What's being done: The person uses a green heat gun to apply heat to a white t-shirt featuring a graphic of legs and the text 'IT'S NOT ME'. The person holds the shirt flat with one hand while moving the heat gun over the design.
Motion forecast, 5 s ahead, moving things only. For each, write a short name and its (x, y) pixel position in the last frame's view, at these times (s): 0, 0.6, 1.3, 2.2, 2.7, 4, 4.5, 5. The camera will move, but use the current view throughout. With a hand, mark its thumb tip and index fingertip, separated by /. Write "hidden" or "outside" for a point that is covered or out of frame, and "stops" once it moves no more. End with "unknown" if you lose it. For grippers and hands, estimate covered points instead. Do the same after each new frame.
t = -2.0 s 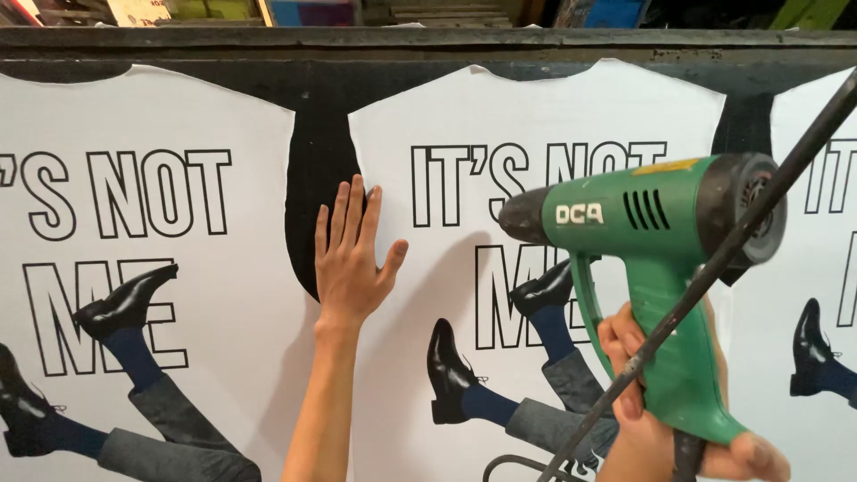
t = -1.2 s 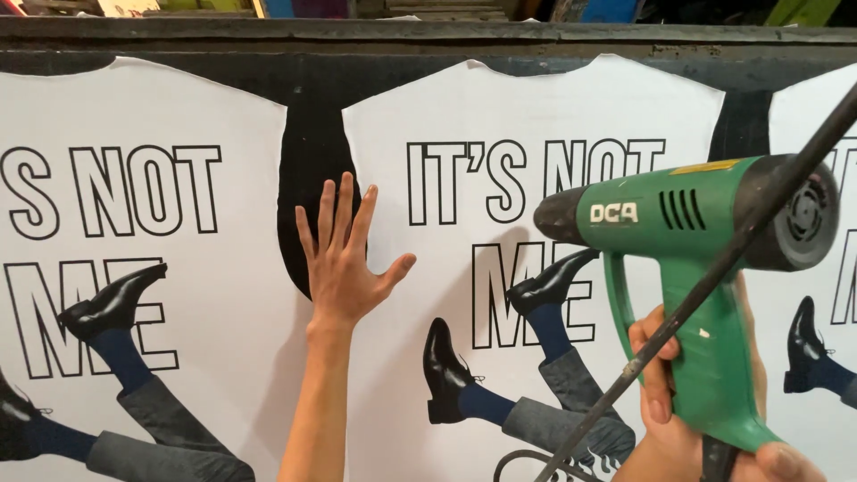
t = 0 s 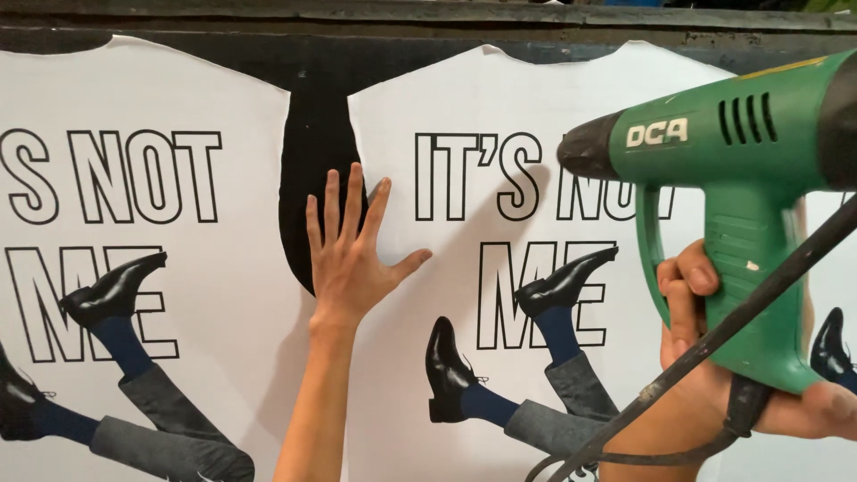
green heat gun: (747, 187) (778, 161) (784, 232) (790, 275) (808, 227) (804, 189) (814, 213) (790, 154)
left hand: (431, 250)/(384, 180) (428, 244)/(386, 181) (427, 240)/(387, 179) (405, 257)/(382, 173) (446, 259)/(421, 215) (464, 259)/(435, 212) (466, 260)/(437, 213) (468, 265)/(445, 216)
right hand: (826, 375)/(759, 196) (827, 346)/(805, 177) outside/(817, 232) outside/(797, 265) outside/(832, 232) outside/(783, 237) outside/(840, 228) outside/(801, 239)

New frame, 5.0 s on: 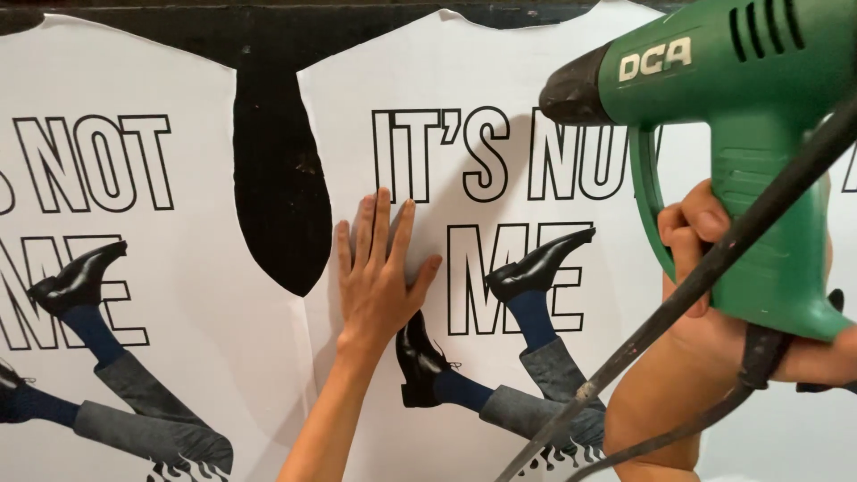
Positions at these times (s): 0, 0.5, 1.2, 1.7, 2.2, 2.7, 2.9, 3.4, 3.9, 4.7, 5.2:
green heat gun: (763, 127) (792, 132) (815, 198) (805, 248) (778, 273) (807, 253) (822, 231) (812, 171) (810, 133) (825, 229) (830, 254)
right hand: (856, 361)/(774, 228) (794, 227)/(751, 231) outside/(806, 251) outside/(833, 251) outside/(801, 292) outside/(825, 283) outside/(828, 287) outside/(828, 212) outside/(805, 208) outside outside

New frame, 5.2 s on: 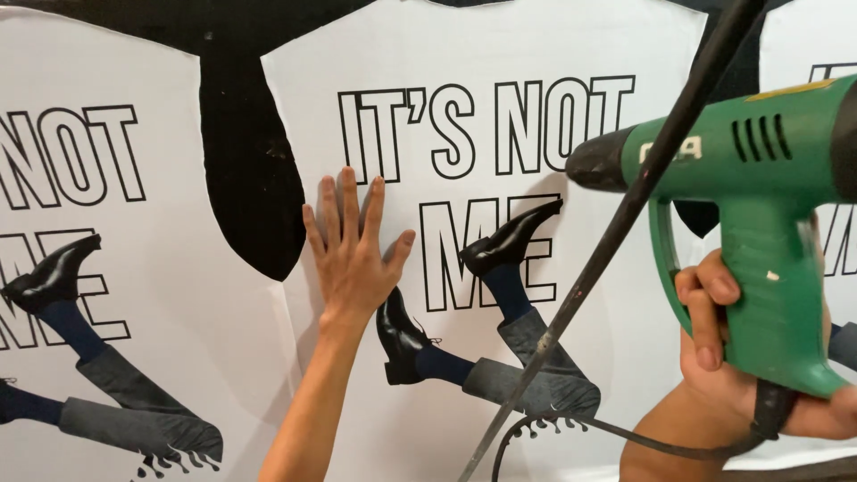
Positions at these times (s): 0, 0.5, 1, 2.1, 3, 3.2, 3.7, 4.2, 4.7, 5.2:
green heat gun: (763, 204) (780, 144) (765, 94) (785, 212) (804, 131) (798, 110) (786, 101) (791, 100) (806, 136) (812, 188)
right hand: outside/(803, 247) outside/(777, 191) (839, 315)/(770, 146) outside/(808, 242) outside/(822, 193) outside/(815, 173) (852, 321)/(798, 166) (853, 324)/(810, 169) outside/(819, 212) outside/(818, 243)

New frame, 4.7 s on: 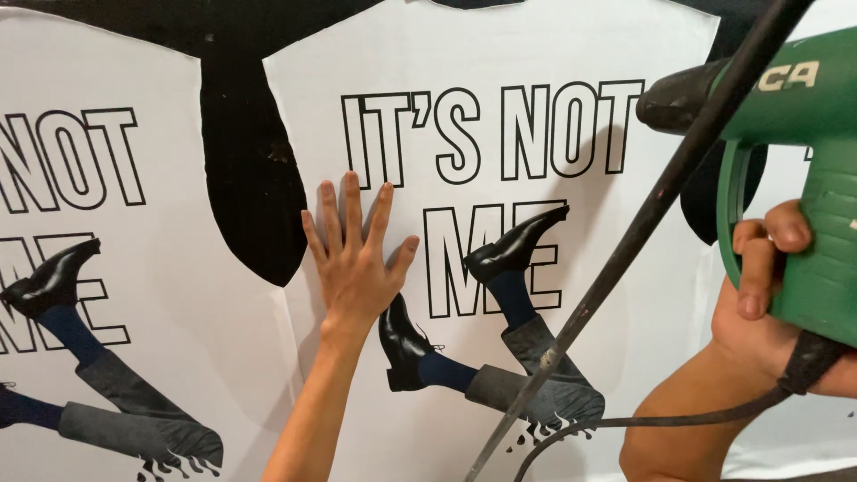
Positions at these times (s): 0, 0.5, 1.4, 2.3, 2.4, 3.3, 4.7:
green heat gun: (825, 147) (831, 201) (830, 215) (831, 176) (816, 207) (721, 275) (722, 269)
left hand: (415, 234)/(386, 185) (415, 238)/(388, 188) (425, 247)/(400, 194) (426, 247)/(398, 194) (425, 246)/(399, 194) (424, 245)/(393, 193) (434, 250)/(389, 190)
right hand: outside/(837, 226) outside/(835, 258) outside/(830, 276) outside/(821, 235) outside/(850, 257) outside/(748, 319) outside/(755, 309)

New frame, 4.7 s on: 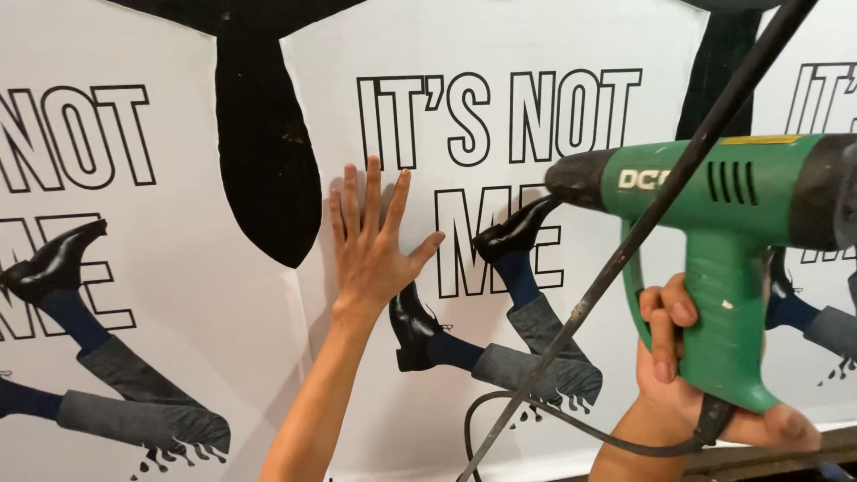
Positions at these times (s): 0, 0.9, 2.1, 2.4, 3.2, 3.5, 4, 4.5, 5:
green heat gun: (726, 234) (724, 283) (712, 321) (693, 327) (726, 356) (746, 372) (726, 392) (728, 394) (736, 379)
right hand: (801, 419)/(755, 269) (753, 350)/(748, 318) outside/(732, 326) (722, 383)/(716, 327) outside/(748, 354) outside/(759, 365) outside/(742, 392) outside/(747, 395) outside/(758, 373)

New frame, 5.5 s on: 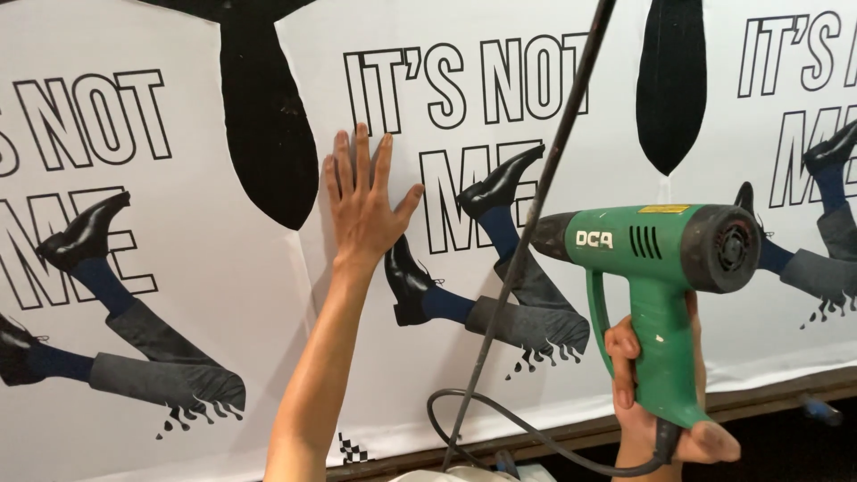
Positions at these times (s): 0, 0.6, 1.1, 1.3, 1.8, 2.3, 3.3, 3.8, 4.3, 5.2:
green heat gun: (653, 281) (592, 299) (586, 277) (582, 264) (583, 282) (552, 300) (546, 232) (525, 280) (537, 300) (528, 263)
left hand: (421, 183)/(386, 135) (406, 222)/(381, 176) (407, 223)/(375, 181) (406, 224)/(376, 183) (402, 225)/(376, 185) (398, 225)/(374, 184) (393, 227)/(371, 187) (389, 230)/(370, 186) (390, 234)/(373, 189) (400, 233)/(367, 197)
right hand: (707, 419)/(678, 284) (632, 363)/(614, 295) (623, 357)/(608, 271) (618, 395)/(606, 261) (609, 321)/(605, 277) (590, 429)/(579, 292) (572, 281)/(577, 226) (568, 408)/(554, 275) (565, 338)/(559, 284) (555, 294)/(550, 246)

